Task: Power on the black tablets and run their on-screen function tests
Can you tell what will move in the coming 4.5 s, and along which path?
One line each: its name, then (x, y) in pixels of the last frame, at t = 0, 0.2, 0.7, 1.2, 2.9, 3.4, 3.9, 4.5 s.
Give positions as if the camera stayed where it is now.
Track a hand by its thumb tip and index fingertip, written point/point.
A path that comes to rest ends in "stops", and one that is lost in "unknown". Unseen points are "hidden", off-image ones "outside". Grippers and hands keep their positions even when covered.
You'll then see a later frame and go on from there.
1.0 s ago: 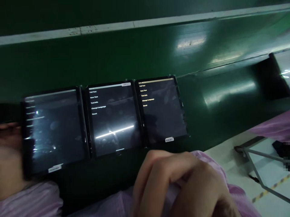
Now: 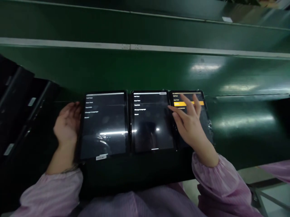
left hand: (70, 111)/(73, 106) (79, 104)/(79, 95) (83, 103)/(80, 92) (79, 107)/(79, 94) unknown
right hand: (175, 112)/(167, 106) (159, 111)/(153, 105) (166, 118)/(157, 114) (131, 141)/(129, 142) (182, 129)/(176, 129) (186, 105)/(181, 108) (169, 101)/(165, 105) (154, 104)/(151, 104)

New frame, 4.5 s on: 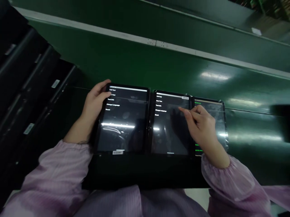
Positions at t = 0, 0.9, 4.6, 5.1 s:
left hand: (112, 93)/(110, 81) (109, 101)/(111, 79) unknown
right hand: (186, 110)/(177, 109) (198, 112)/(188, 112) (169, 144)/(160, 141) (175, 116)/(165, 119)

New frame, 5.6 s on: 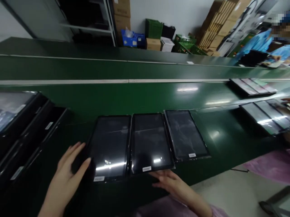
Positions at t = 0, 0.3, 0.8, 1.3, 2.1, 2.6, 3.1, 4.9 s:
tray of three black tablets: (150, 142) (149, 143) (149, 143) (149, 143) (149, 143) (152, 135) (151, 131) (153, 127)
left hand: (92, 156)/(87, 145) (130, 129)/(126, 116) (130, 116)/(126, 114) (135, 114)/(131, 113) (163, 114)/(159, 110) unknown
right hand: (159, 175)/(150, 172) (188, 129)/(190, 124) (186, 119)/(189, 115) (188, 117)/(189, 114) (194, 120)/(191, 117) (190, 122)/(189, 111) (191, 112)/(186, 107) (193, 135)/(187, 137)

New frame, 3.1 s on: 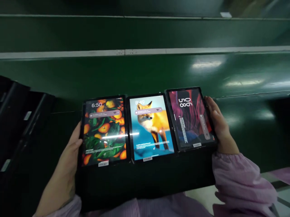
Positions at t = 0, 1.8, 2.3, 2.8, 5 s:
right hand: (211, 108)/(204, 96) (206, 144)/(197, 145) (166, 158)/(161, 154) (199, 145)/(190, 144) unknown

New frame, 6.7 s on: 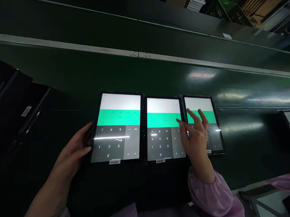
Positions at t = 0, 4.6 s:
left hand: (95, 142)/(91, 124) (95, 109)/(92, 102)
right hand: (180, 122)/(173, 120) (218, 123)/(206, 119)

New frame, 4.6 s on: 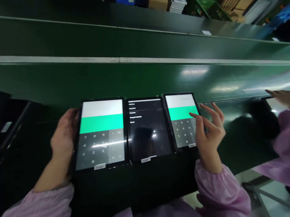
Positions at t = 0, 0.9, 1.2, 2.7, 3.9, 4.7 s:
left hand: (75, 117)/(74, 111) (74, 129)/(81, 115) (77, 133)/(82, 113) (81, 133)/(82, 114) (78, 131)/(81, 114) (78, 130)/(82, 113)
right hand: (194, 116)/(184, 114) (108, 126)/(105, 122) (101, 130)/(98, 129) (79, 168)/(79, 162) (113, 124)/(112, 119) (111, 124)/(111, 119)

